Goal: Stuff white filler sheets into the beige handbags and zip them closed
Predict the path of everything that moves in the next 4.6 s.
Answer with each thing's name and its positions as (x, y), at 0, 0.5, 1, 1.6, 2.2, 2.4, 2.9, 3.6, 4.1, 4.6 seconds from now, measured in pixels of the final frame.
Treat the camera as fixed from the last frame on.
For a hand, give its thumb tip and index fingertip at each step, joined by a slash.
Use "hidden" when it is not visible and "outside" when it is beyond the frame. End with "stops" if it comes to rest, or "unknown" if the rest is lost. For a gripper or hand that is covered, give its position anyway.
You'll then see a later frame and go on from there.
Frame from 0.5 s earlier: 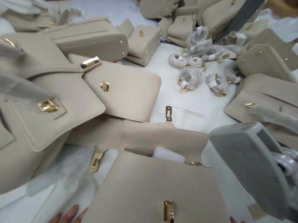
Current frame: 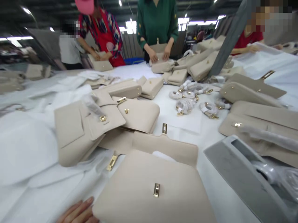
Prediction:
beige handbag with gold clasp: (154, 186) (154, 186) (155, 194) outside hidden outside hidden outside outside outside
small white filler packet: (163, 156) hidden hidden (158, 206) outside outside outside hidden hidden hidden

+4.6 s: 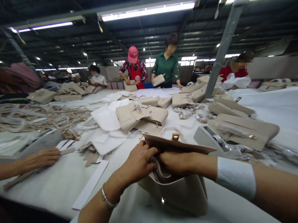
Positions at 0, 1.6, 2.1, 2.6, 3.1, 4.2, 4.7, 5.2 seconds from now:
beige handbag with gold clasp: (175, 185) (179, 159) (181, 154) (182, 182) (184, 180) (184, 184) stops
small white filler packet: hidden (189, 163) (186, 161) (188, 170) (189, 173) hidden hidden (197, 187)
left hand: (153, 166)/(160, 153) (192, 167)/(188, 164) (177, 170)/(181, 169) (182, 180)/(187, 183) (185, 179)/(186, 180) (185, 174)/(184, 178) (187, 183)/(190, 184) (183, 188)/(188, 189)

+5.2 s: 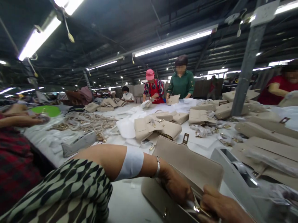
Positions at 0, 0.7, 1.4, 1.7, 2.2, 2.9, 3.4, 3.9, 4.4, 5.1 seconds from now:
beige handbag with gold clasp: (176, 197) (171, 197) (170, 199) (172, 201) (173, 206) (172, 201) (170, 206) (178, 201) (174, 203) (174, 193)
small white filler packet: (190, 205) (179, 187) (182, 179) (192, 193) hidden hidden hidden hidden hidden hidden
left hand: (175, 202)/(180, 204) (166, 189)/(169, 189) (167, 176)/(167, 173) (187, 192)/(189, 191) (208, 215)/(206, 207) (206, 213)/(204, 205) (198, 197)/(192, 189) (161, 163)/(160, 164) (153, 166)/(151, 171) (150, 171)/(149, 173)
right hand: (197, 203)/(205, 213) (200, 205)/(203, 210) (209, 199)/(206, 195) (216, 214)/(213, 208) (214, 222)/(212, 212) (214, 220)/(210, 206) (205, 206)/(213, 219) (211, 212)/outside (178, 197)/(181, 189) (208, 189)/(202, 181)

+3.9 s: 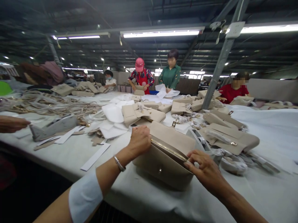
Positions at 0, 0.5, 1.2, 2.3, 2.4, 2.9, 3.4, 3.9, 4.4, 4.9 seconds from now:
beige handbag with gold clasp: (164, 161) (162, 165) (159, 161) (194, 121) (197, 118) (192, 119) stops
beige handbag with gold clasp: (156, 116) (156, 116) (156, 116) (156, 116) (156, 116) (156, 116) (155, 117) (155, 117) (159, 112) (167, 118)
left hand: (153, 138)/(151, 139) (146, 140)/(145, 143) (143, 143)/(142, 147) (144, 136)/(144, 138) (144, 136)/(144, 138) (143, 137)/(143, 139) (143, 138)/(143, 140) (145, 141)/(143, 142) (143, 140)/(142, 141) (142, 132)/(144, 123)
right hand: (185, 162)/(191, 169) (165, 158)/(166, 153) (185, 149)/(181, 147) unknown

